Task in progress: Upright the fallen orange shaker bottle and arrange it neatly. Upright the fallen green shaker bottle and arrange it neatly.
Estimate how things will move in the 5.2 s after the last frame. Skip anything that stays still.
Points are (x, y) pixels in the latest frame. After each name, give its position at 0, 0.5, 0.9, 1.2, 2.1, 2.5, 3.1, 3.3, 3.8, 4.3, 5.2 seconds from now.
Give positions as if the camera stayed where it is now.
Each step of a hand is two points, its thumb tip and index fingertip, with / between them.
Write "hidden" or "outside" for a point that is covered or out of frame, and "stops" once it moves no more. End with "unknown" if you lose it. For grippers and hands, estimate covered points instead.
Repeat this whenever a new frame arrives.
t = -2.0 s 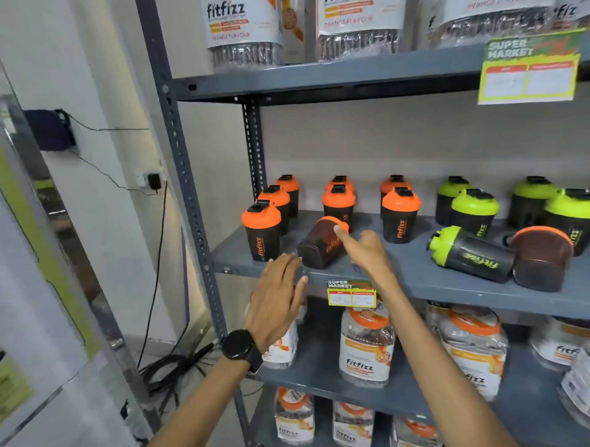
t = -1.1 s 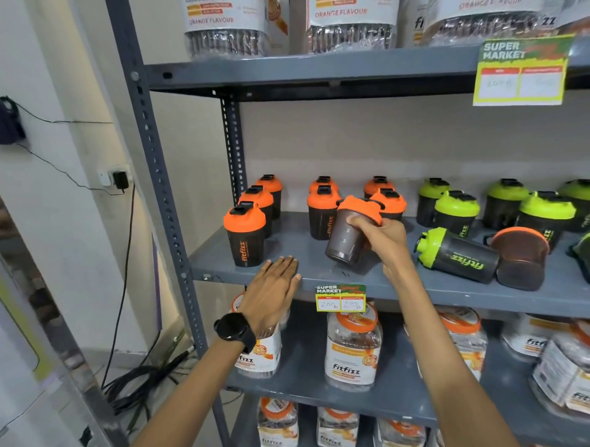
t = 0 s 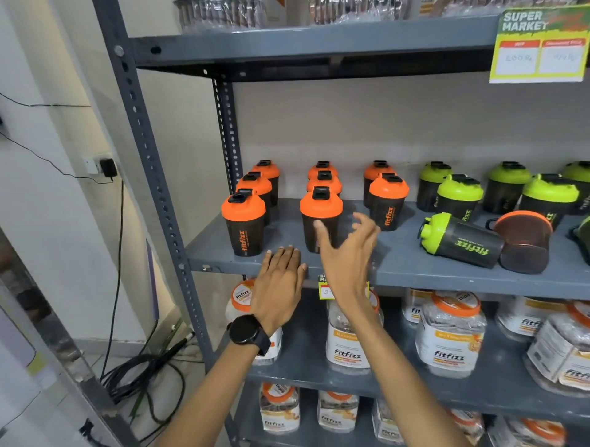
black shaker bottle with green lid: (462, 241) (462, 241) (452, 239) (457, 232) (477, 227) stops
black shaker bottle with orange lid: (524, 241) (524, 241) (524, 241) (524, 241) (524, 241) (524, 241) (546, 254) (549, 274) (412, 237) (399, 224) (397, 224)
left hand: (301, 265)/(296, 251) (377, 283)/(368, 265) (421, 264)/(404, 259) (421, 263)/(406, 251) (421, 264)/(406, 252) (423, 265)/(407, 252) (423, 266)/(408, 251) (413, 268)/(400, 252) (365, 272)/(357, 256) (365, 271)/(358, 253) (548, 301)/(526, 280)
right hand: (316, 225)/(353, 215) (446, 228)/(451, 216) (443, 262)/(440, 211) (450, 248)/(445, 206) (511, 200)/(535, 189) (548, 204)/(547, 231) (544, 231)/(545, 242) (543, 261)/(557, 255) (396, 234)/(433, 210) (381, 225)/(425, 206) outside

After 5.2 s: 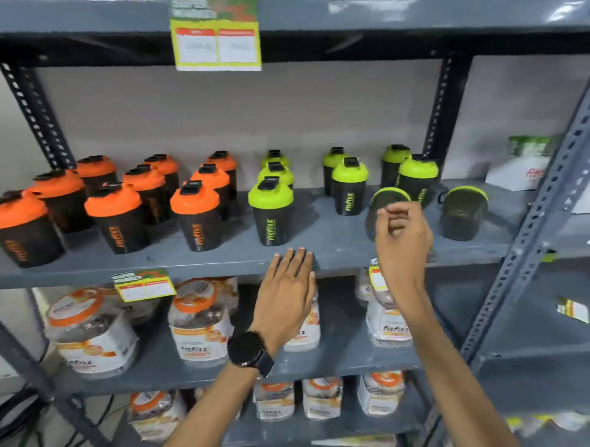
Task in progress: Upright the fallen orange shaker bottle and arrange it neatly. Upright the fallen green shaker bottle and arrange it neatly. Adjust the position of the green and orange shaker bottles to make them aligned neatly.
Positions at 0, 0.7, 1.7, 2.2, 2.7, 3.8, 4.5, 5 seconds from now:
black shaker bottle with green lid: (384, 208) (387, 218) (360, 206) (359, 207) (359, 207) (359, 207) (360, 201) (363, 202)
black shaker bottle with green lid: (462, 212) (462, 212) (462, 212) (458, 213) (451, 213) (433, 202) (428, 197) (440, 200)
left hand: (309, 275)/(306, 256) (346, 247)/(333, 234) (342, 248)/(330, 240) (345, 245)/(336, 234) (353, 246)/(338, 235) (353, 246)/(338, 234) (380, 221)/(337, 205) (384, 222)/(342, 206)
right hand: (383, 211)/(388, 211) (391, 195)/(402, 211) (345, 214)/(385, 185) (477, 197)/(500, 193) (467, 197)/(466, 208) (432, 221)/(473, 201) (420, 217)/(464, 202) (429, 223)/(467, 206)

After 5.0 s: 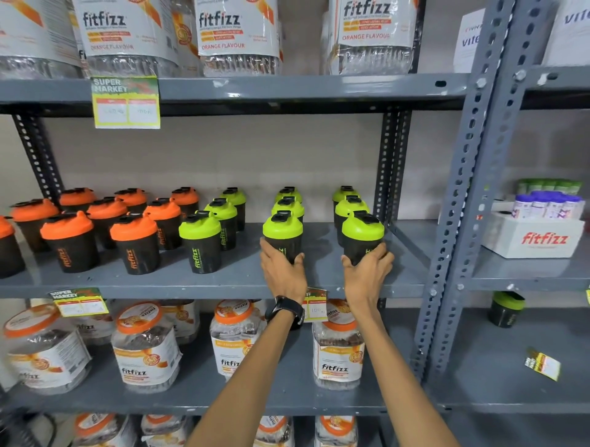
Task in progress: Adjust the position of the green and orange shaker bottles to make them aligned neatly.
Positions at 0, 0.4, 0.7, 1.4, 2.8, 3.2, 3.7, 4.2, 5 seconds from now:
left hand: (302, 256)/(263, 239) (303, 257)/(262, 242) (304, 257)/(262, 242) (308, 264)/(266, 246) (153, 260)/(124, 243) (155, 263)/(128, 245) (154, 264)/(124, 248) (150, 264)/(120, 248) outside
right hand: (343, 259)/(381, 245) (341, 259)/(379, 244) (341, 259)/(379, 245) (349, 267)/(387, 254) (181, 259)/(217, 243) (187, 264)/(219, 248) (184, 264)/(215, 248) (184, 266)/(216, 249) (39, 265)/(61, 245)

